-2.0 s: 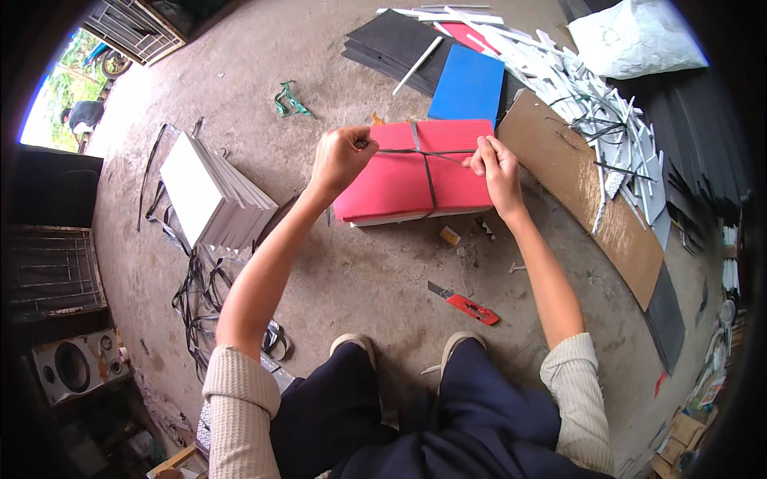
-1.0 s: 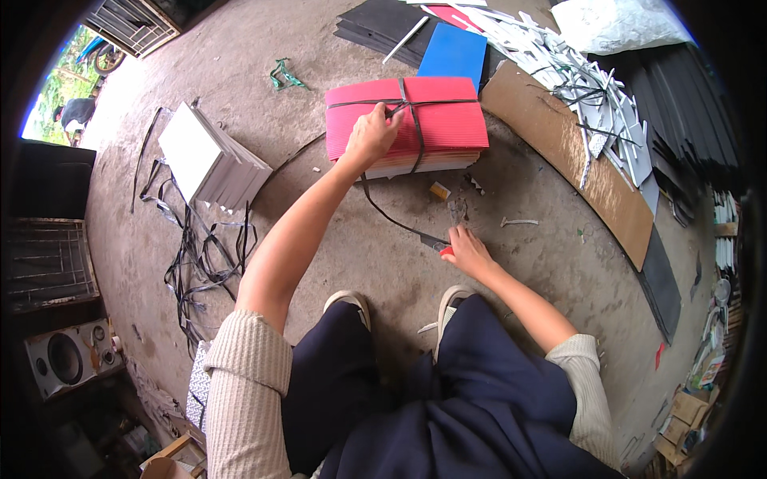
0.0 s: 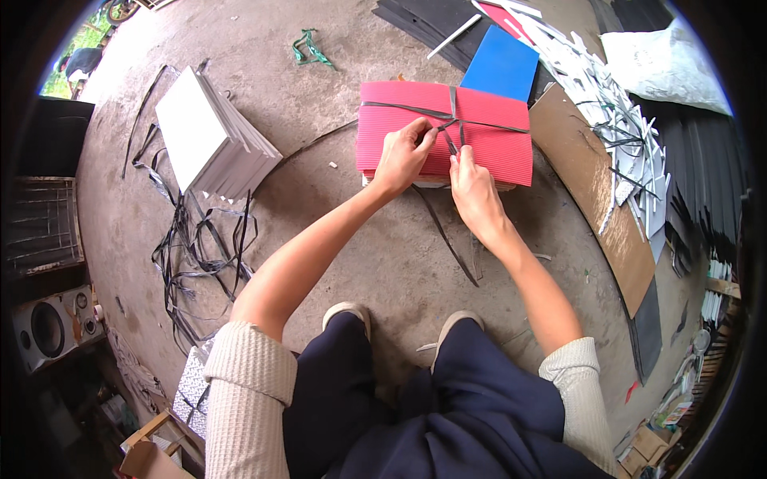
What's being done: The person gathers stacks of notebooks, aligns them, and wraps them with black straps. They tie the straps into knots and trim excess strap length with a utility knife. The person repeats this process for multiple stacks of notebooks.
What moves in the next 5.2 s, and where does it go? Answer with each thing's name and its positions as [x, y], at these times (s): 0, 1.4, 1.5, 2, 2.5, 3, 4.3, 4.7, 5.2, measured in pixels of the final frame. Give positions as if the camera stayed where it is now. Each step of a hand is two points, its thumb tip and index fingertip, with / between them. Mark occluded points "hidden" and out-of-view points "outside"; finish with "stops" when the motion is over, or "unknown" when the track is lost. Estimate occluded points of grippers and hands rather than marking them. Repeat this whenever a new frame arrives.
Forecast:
red-topped notebook stack: [445, 134] [454, 137] [446, 140] [431, 149] [313, 175] [161, 444] [181, 418] stops
red utility knife: [463, 150] [442, 252] stops
black strap: [455, 121] [465, 124] [458, 125] [436, 128] [292, 160] [130, 459] [162, 453] stops
black strap: [318, 140] [318, 140] [318, 140] [318, 140] [318, 140] [318, 140] [318, 140] [257, 252] [389, 158]
left hand: [436, 131]/[429, 135] [425, 114]/[418, 104] [425, 112]/[416, 103] [401, 207]/[373, 144] [283, 317]/[205, 252] outside/[140, 468] [259, 269]/[233, 263] [269, 260]/[264, 261] [269, 206]/[263, 212]
right hand: [454, 160]/[462, 161] [458, 134]/[472, 117] [456, 137]/[469, 122] [440, 129]/[447, 130] [289, 155]/[308, 137] [128, 452]/[125, 430] [288, 228]/[265, 224] [290, 217]/[287, 215] [484, 69]/[487, 74]

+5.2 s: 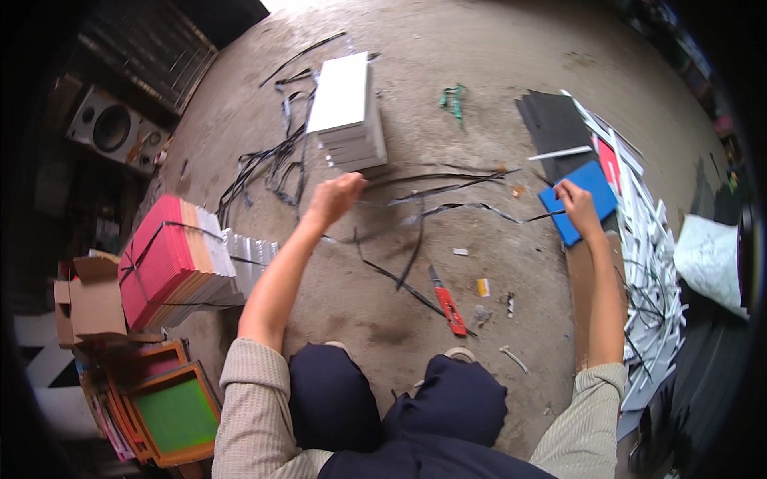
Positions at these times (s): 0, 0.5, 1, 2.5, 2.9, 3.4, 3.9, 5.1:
white notebook stack: [348, 111] [348, 111] [348, 111] [348, 111] [348, 111] [350, 106] [384, 109] [465, 118]
black strap: [455, 206] [458, 167] [460, 155] [451, 241] [400, 240] [411, 246] stops
left hand: [360, 184]/[352, 185] [381, 156]/[374, 132] [398, 129]/[395, 138] [405, 206]/[409, 196] [330, 196]/[325, 192] [323, 134]/[336, 144] [357, 119]/[358, 140] [441, 151]/[411, 109]
right hand: [558, 187]/[560, 193] [534, 179]/[533, 183] [523, 173]/[527, 188] [495, 237]/[492, 226] [448, 176]/[452, 166] [326, 117]/[329, 100] [363, 100]/[376, 85] [474, 162]/[512, 142]

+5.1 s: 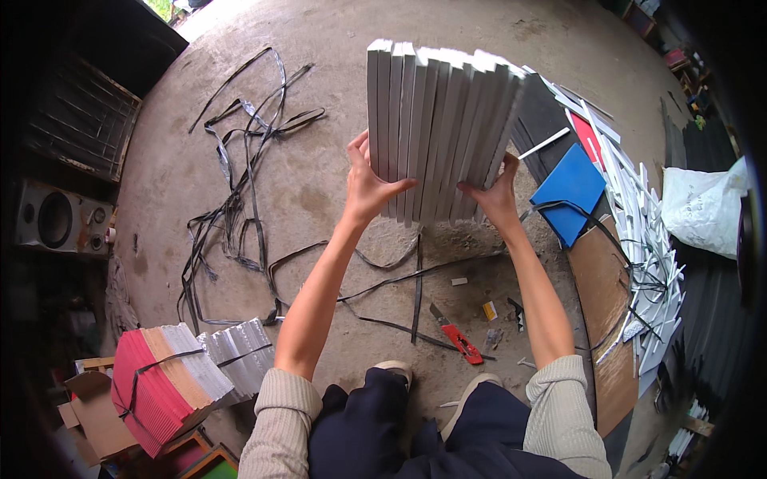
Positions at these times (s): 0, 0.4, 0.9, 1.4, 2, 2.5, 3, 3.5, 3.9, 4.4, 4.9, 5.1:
white notebook stack: [440, 132] [450, 145] [500, 195] [486, 247] [480, 252] [473, 252] [470, 256] [480, 254] stops
black strap: [407, 275] [407, 275] [407, 275] [407, 275] [407, 275] [517, 210] [507, 222] [480, 229] [502, 232] [489, 217] [473, 204] [481, 207]
left hand: [422, 184]/[373, 135] [417, 203]/[379, 165] [462, 221]/[419, 179] [446, 261]/[430, 252] [405, 257]/[402, 249] [451, 231]/[427, 194] [473, 243]/[429, 190] [408, 267]/[402, 256] [402, 268]/[393, 265] [441, 238]/[441, 240] [396, 212]/[388, 203] [383, 242]/[382, 224]
right hand: [461, 186]/[499, 151] [460, 197]/[503, 169] [527, 240]/[565, 209] [488, 264]/[514, 239] [467, 256]/[485, 217] [548, 230]/[543, 208] [546, 220]/[553, 223] [474, 247]/[484, 244] [478, 250]/[488, 245] [495, 251]/[475, 236] [463, 258]/[459, 243] [469, 260]/[460, 248]

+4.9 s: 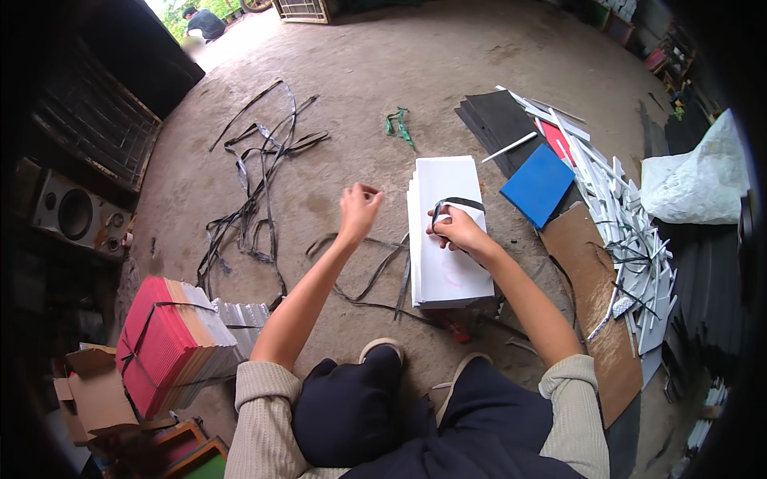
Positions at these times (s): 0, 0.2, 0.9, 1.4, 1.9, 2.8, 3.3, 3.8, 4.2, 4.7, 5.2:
black strap: [449, 202] [442, 206] [430, 209] [446, 216] [470, 212] [482, 207] [481, 198] [477, 207] [466, 207] [468, 200] [456, 204]
left hand: [380, 199]/[374, 195] [373, 231]/[371, 217] [402, 227]/[401, 228] [437, 217]/[434, 210] [444, 214]/[438, 210] [447, 204]/[441, 205] [427, 200]/[425, 201] [439, 207]/[432, 206] [436, 212]/[435, 213] [435, 222]/[430, 214] [434, 211]/[426, 219]
right hand: [433, 228]/[431, 219] [440, 231]/[433, 225] [440, 235]/[433, 230] [437, 231]/[430, 228] [448, 219]/[440, 217] [509, 193]/[510, 206] [544, 181]/[551, 193] [503, 215]/[508, 195] [480, 208]/[484, 203] [481, 212]/[481, 202] [468, 211]/[470, 215]

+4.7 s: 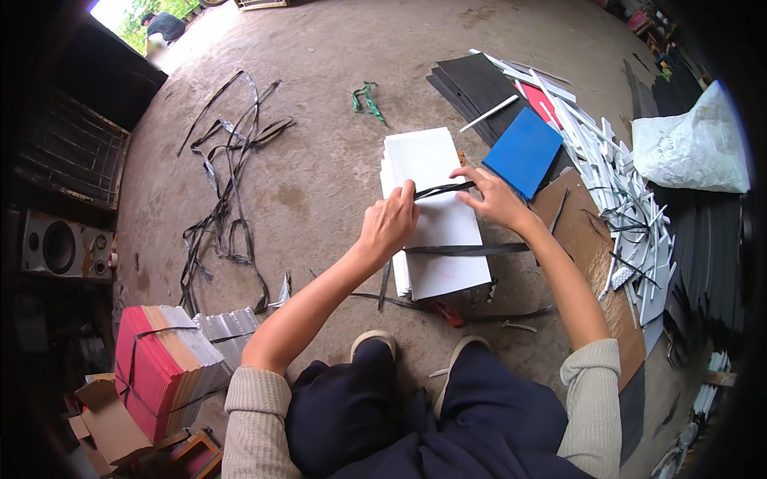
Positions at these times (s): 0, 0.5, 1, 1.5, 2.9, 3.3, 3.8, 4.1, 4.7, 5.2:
white notebook stack: [434, 214] [429, 215] [418, 185] [411, 193] [402, 188] [405, 200] [405, 205] [408, 196] [411, 195] [402, 200]
black strap: [440, 189] [428, 195] [430, 170] [423, 174] [411, 178] [415, 190] [417, 199] [420, 190] [422, 188] [420, 176]
left hand: [413, 205]/[406, 197] [410, 194]/[402, 202] [422, 153]/[411, 152] [396, 173]/[391, 166] [320, 206]/[315, 218] [321, 229]/[333, 237] [337, 217]/[350, 217] [332, 208]/[349, 210] [345, 232]/[343, 226] [335, 212]/[346, 227]
right hand: [463, 191]/[463, 179] [448, 190]/[451, 194] [446, 179]/[446, 195] [452, 205]/[453, 201] [473, 153]/[492, 161] [482, 156]/[485, 166] [480, 166]/[470, 174] [476, 167]/[468, 173] [479, 195]/[472, 186] [469, 182]/[460, 190]

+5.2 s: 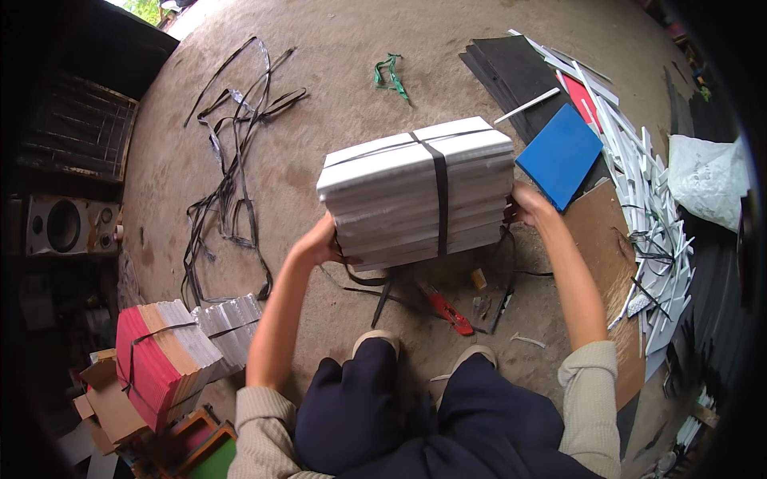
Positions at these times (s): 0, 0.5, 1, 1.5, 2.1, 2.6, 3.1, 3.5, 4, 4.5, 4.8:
white notebook stack: [418, 194] [410, 180] [410, 192] [420, 181] stops
black strap: [440, 168] [429, 174] [432, 190] [435, 178] [442, 169] [436, 171] [436, 173] [434, 168] [435, 171] [427, 164] [435, 158]
left hand: [341, 204]/[354, 217] [337, 243]/[332, 240] [330, 190]/[324, 203] [352, 154]/[337, 158] [447, 184]/[424, 183] [436, 185]/[416, 180] [438, 184]/[420, 181] [437, 175]/[425, 177] [433, 177]/[409, 174] [420, 152]/[420, 164] [427, 148]/[427, 159]
right hand: [494, 180]/[483, 187] [489, 222]/[499, 194] [487, 183]/[502, 186] [488, 163]/[509, 178] [456, 170]/[454, 169] [444, 172]/[444, 167] [443, 171]/[454, 167] [436, 168]/[452, 164] [440, 171]/[444, 163] [452, 164]/[452, 162] [438, 156]/[432, 152]

